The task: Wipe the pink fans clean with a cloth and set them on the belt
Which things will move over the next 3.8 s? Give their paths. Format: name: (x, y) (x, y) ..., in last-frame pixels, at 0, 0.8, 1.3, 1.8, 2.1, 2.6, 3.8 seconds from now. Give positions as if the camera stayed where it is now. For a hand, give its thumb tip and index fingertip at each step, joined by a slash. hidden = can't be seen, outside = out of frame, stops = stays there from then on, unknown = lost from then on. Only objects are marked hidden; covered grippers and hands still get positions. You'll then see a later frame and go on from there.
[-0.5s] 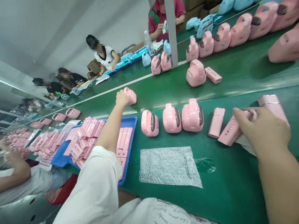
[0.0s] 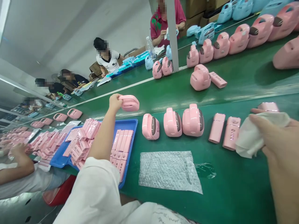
white cloth: (252, 136) (171, 159) (158, 170) (178, 154) (172, 156) (172, 159) (190, 148)
pink fan with handle: (129, 103) (150, 174) (149, 171) (151, 170) (155, 168) (166, 165) (162, 158)
left hand: (121, 100)/(123, 99) (154, 160)/(156, 156) (154, 159)/(156, 154) (137, 181)/(139, 161) (162, 185)/(147, 164) (167, 177)/(163, 156) (144, 153)/(160, 148)
right hand: (250, 113)/(254, 112) (172, 155)/(169, 153) (162, 185)/(149, 178) (183, 142)/(179, 143) (175, 150)/(172, 148) (176, 178)/(166, 167) (195, 156)/(185, 143)

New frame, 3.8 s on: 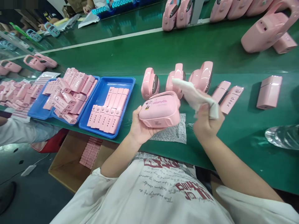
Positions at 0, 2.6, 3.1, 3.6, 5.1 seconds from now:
white cloth: (196, 98) hidden (169, 110) (168, 107) (152, 120)
pink fan with handle: (160, 111) (23, 113) hidden hidden (0, 109)
pink fan with handle: (150, 84) (150, 84) (150, 84) (150, 84) (146, 109)
left hand: (141, 104)/(158, 105) (8, 104)/(9, 107) unknown

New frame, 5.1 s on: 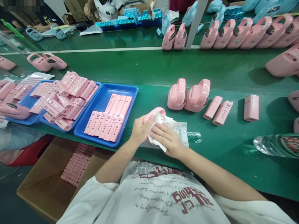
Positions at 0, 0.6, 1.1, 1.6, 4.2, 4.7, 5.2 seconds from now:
white cloth: (161, 128) (163, 116) (181, 111) (186, 114) hidden (226, 125) (235, 106)
slim pink device with buttons: (223, 113) (223, 113) (223, 113) (223, 113) (223, 113) (223, 111) (233, 96)
pink fan with handle: (153, 117) (156, 131) (160, 120) (161, 114) (167, 128) (147, 87) (148, 65)
left hand: (155, 114)/(152, 125) (163, 132)/(163, 132) (145, 109)/(148, 119) (146, 109)/(152, 102) (147, 112)/(149, 104) (142, 82)/(141, 75) (144, 65)/(143, 58)
right hand: (159, 138)/(150, 129) (167, 130)/(154, 122) (182, 109)/(169, 105) (179, 113)/(175, 105) (168, 116)/(161, 119) (217, 113)/(228, 109) (230, 100)/(234, 97)

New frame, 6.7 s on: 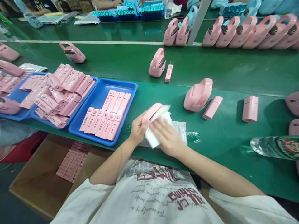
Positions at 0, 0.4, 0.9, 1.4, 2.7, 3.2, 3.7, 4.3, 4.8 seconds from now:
white cloth: (156, 128) (156, 125) (176, 111) (182, 111) (193, 111) (182, 125) (182, 112) (186, 125) (209, 119)
pink fan with handle: (152, 114) (151, 113) (157, 122) (167, 123) (160, 114) (164, 121) (168, 129) (161, 112) (151, 64)
left hand: (148, 118)/(154, 112) (148, 118)/(153, 116) (150, 123)/(156, 117) (167, 135)/(165, 132) (153, 106)/(158, 100) unknown
right hand: (157, 135)/(150, 123) (159, 131)/(153, 123) (176, 109)/(166, 111) (184, 113)/(166, 110) (197, 115)/(187, 108) (171, 136)/(165, 127) (190, 119)/(165, 116) (190, 109)/(179, 115) (204, 109)/(213, 107)

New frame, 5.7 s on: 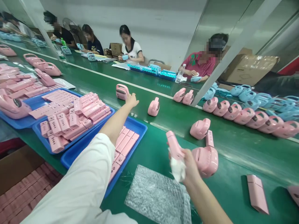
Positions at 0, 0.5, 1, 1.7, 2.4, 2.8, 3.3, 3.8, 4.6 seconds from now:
white cloth: (178, 169) (162, 130) (177, 159) (175, 170) (169, 178) (174, 174) (185, 172) (187, 173) (200, 170)
slim pink device with buttons: (174, 146) (173, 116) stops
pink fan with handle: (122, 93) (125, 92) (143, 113) (163, 172) (162, 167) (161, 170) (164, 169) (169, 170) (172, 165)
left hand: (138, 101)/(135, 95) (126, 92)/(126, 87) (149, 104)/(143, 104) (179, 155)/(170, 160) (176, 151)/(167, 159) (176, 150)/(167, 159) (158, 143)/(159, 148) (165, 186)/(158, 159) (171, 169)/(164, 153)
right hand: (179, 147)/(175, 149) (163, 125)/(166, 123) (180, 152)/(177, 152) (166, 186)/(165, 168) (163, 192)/(165, 179) (169, 187)/(171, 172) (184, 173)/(176, 166) (186, 170)/(176, 160) (205, 171)/(196, 163)

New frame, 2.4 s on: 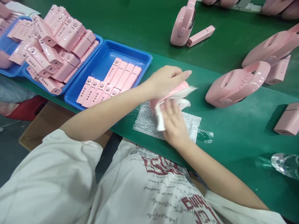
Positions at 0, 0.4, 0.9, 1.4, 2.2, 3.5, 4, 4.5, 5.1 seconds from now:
white cloth: (173, 105) (181, 100) (196, 100) (198, 100) (219, 94) (210, 93) (192, 109) (201, 103) (214, 95)
pink fan with handle: (166, 96) (164, 100) (168, 100) (175, 100) (179, 91) (169, 82) (177, 92) (186, 97) (184, 99)
left hand: (188, 73)/(173, 85) (188, 71)/(172, 84) (159, 60)/(162, 73) (169, 116)/(162, 89) (178, 94)/(169, 81) (152, 78)/(167, 84) (166, 96)/(165, 81) (180, 118)/(172, 85) (184, 114)/(180, 83)
right hand: (166, 119)/(167, 104) (173, 115)/(176, 97) (195, 99)/(185, 97) (198, 95)/(185, 90) (229, 92)/(215, 88) (215, 101)/(204, 90) (201, 97)/(185, 88) (206, 103)/(185, 88) (198, 105)/(195, 89)

